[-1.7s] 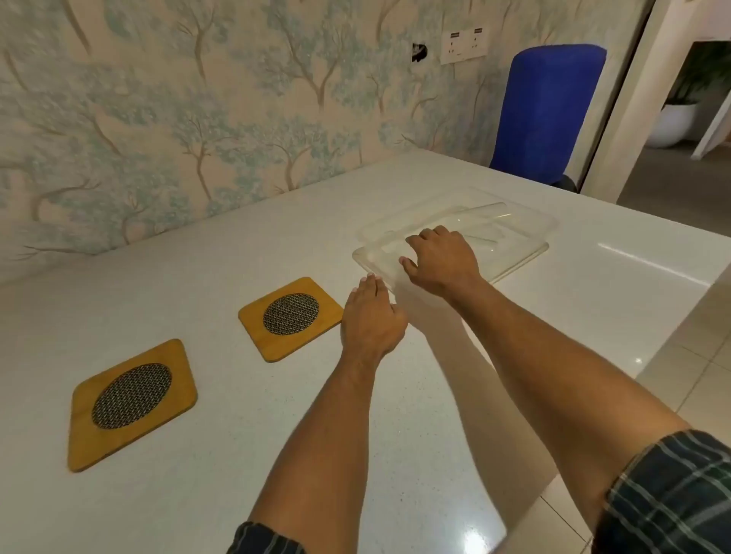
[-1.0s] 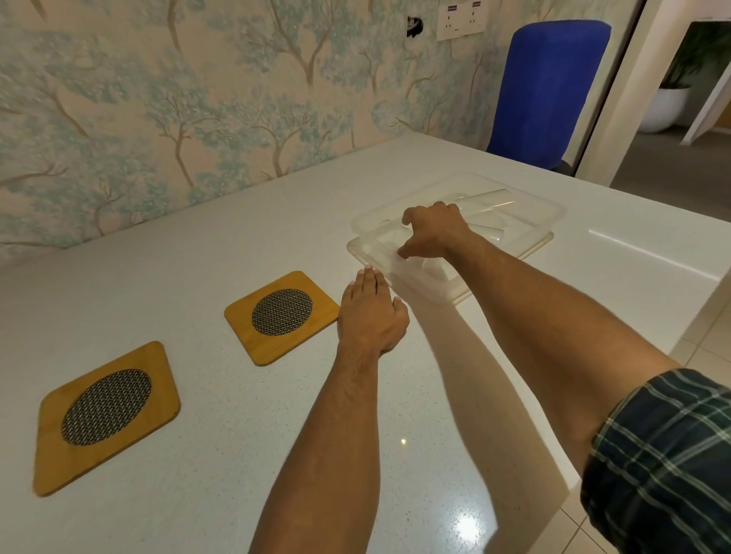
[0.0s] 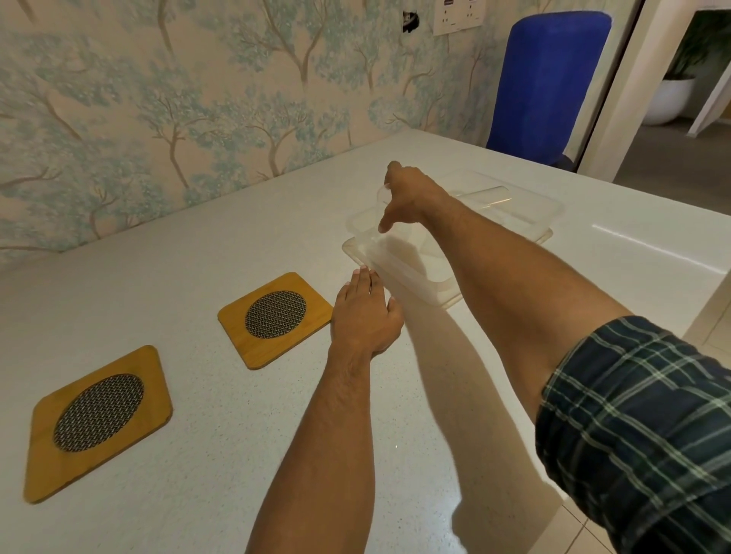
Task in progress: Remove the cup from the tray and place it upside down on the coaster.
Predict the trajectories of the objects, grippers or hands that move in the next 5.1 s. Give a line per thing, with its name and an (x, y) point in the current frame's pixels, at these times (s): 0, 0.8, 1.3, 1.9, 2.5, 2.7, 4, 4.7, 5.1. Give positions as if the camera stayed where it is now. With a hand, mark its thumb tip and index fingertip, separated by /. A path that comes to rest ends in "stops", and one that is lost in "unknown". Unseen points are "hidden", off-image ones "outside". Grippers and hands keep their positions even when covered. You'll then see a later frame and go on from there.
clear glass cup: (473, 231) (473, 231) (473, 231) (459, 207) (419, 204) stops
right hand: (377, 230)/(388, 185) (402, 212)/(420, 192) (462, 264)/(461, 223) (433, 224)/(449, 181) (418, 199)/(420, 175) (418, 213)/(424, 177) (435, 210)/(439, 165) (464, 227)/(447, 199) (459, 205)/(472, 170)

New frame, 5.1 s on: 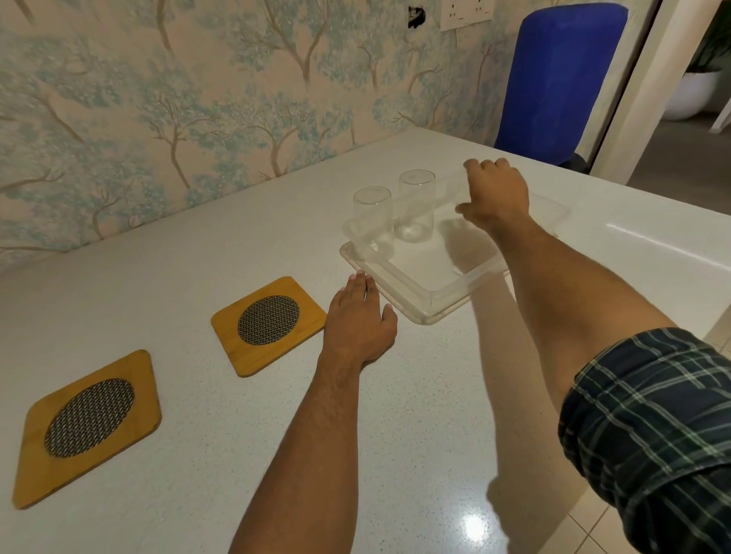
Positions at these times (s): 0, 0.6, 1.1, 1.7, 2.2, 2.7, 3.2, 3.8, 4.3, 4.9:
clear glass cup: (373, 222) (373, 222) (373, 222) (373, 222) (373, 222) (373, 222) (373, 222) (370, 221) (369, 220) (345, 202)
clear glass cup: (477, 194) (465, 187) stops
left hand: (386, 307)/(365, 276) (385, 305)/(364, 276) (385, 306)/(365, 277) (387, 305)/(364, 277) (388, 303)/(364, 274) (388, 304)/(364, 274) (389, 302)/(374, 282) (390, 301)/(373, 279) (392, 304)/(376, 287) (365, 335)/(360, 327)
right hand: (459, 209)/(473, 173) (457, 179)/(479, 164) (460, 190)/(472, 163) (475, 211)/(471, 168) (471, 215)/(465, 162) (450, 204)/(453, 158) (350, 211)/(362, 182) (362, 232)/(366, 198) (364, 232)/(369, 199) (337, 215)/(338, 154)

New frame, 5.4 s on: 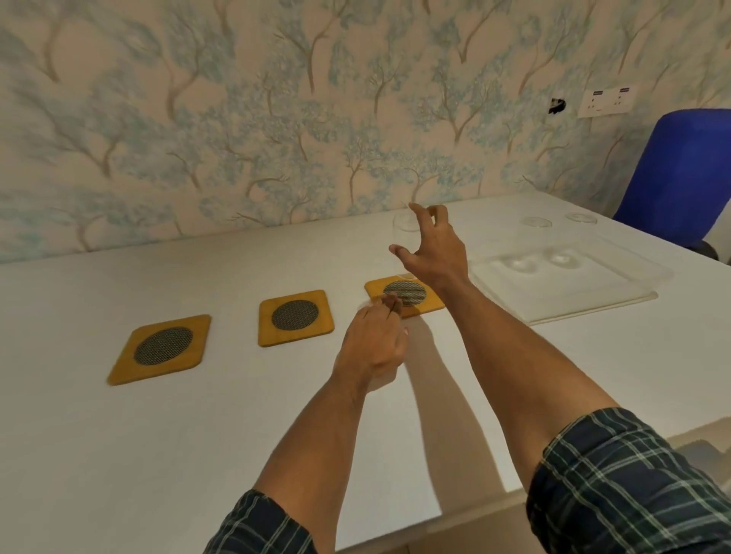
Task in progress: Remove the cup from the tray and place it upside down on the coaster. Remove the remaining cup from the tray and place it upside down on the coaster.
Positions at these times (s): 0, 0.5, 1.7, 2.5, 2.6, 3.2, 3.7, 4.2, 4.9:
clear glass cup: (407, 238) (305, 270) (148, 317) stops
left hand: (404, 326)/(396, 298) (268, 344)/(254, 310) (111, 396)/(73, 381) (117, 395)/(81, 382) (115, 396)/(81, 380) (249, 339)/(246, 323) (407, 313)/(401, 288) (501, 315)/(489, 284) (505, 306)/(484, 278)
right hand: (392, 250)/(413, 209) (289, 278)/(305, 235) (127, 326)/(133, 285) (128, 332)/(133, 289) (135, 331)/(139, 282) (289, 284)/(293, 265) (449, 261)/(453, 249) (560, 268)/(572, 252) (541, 249)/(563, 224)

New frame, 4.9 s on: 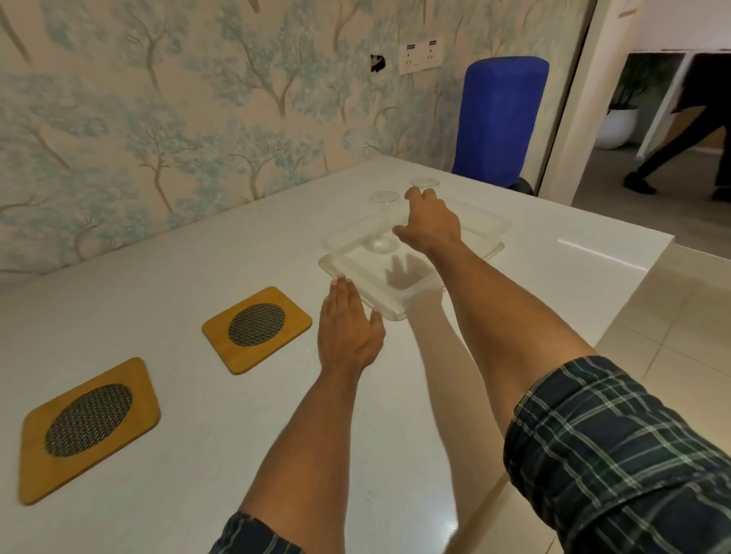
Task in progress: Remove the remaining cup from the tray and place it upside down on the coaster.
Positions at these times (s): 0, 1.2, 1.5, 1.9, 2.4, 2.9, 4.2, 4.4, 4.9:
clear glass cup: (383, 220) (392, 231) (391, 227) (305, 235) (124, 331) (48, 402) (65, 396) stops
left hand: (374, 306)/(344, 278) (378, 312)/(350, 290) (372, 328)/(351, 302) (267, 350)/(238, 316) (43, 467)/outside (37, 509)/outside (123, 461)/(119, 423) (200, 408)/(185, 361) (346, 336)/(323, 292)
right hand: (394, 229)/(408, 196) (381, 231)/(395, 205) (379, 231)/(390, 196) (284, 244)/(311, 204) (75, 356)/(117, 296) outside/(25, 353) (160, 330)/(162, 260) (246, 303)/(244, 241) (384, 257)/(401, 218)

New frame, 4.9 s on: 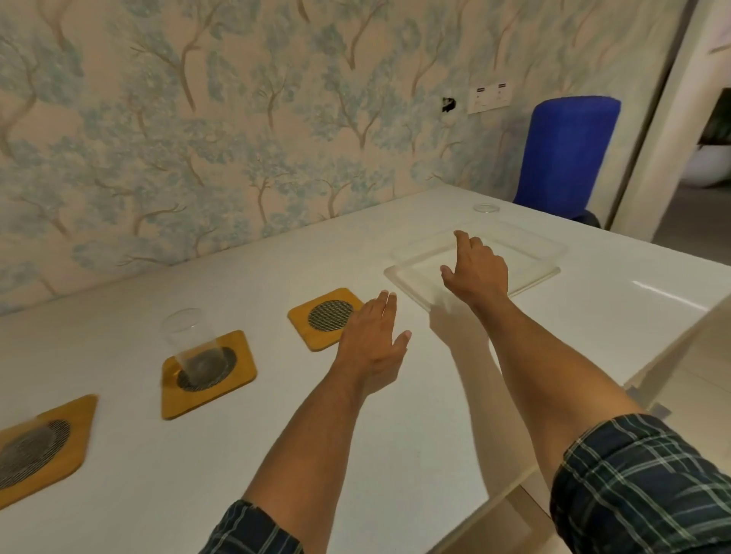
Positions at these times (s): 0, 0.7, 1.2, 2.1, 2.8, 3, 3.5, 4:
clear glass cup: (483, 224) (483, 224) (478, 227) (497, 237) (423, 246) (383, 259) (327, 292) (324, 293)
left hand: (407, 328)/(390, 291) (431, 308)/(405, 282) (432, 308)/(406, 286) (431, 311)/(410, 293) (363, 329)/(353, 304) (323, 343)/(306, 315) (311, 365)/(282, 342) (312, 364)/(282, 341)
right hand: (444, 267)/(462, 235) (481, 237)/(501, 206) (463, 241)/(482, 210) (484, 245)/(495, 218) (408, 248)/(433, 223) (368, 259)/(391, 232) (309, 283)/(327, 255) (304, 284)/(323, 257)

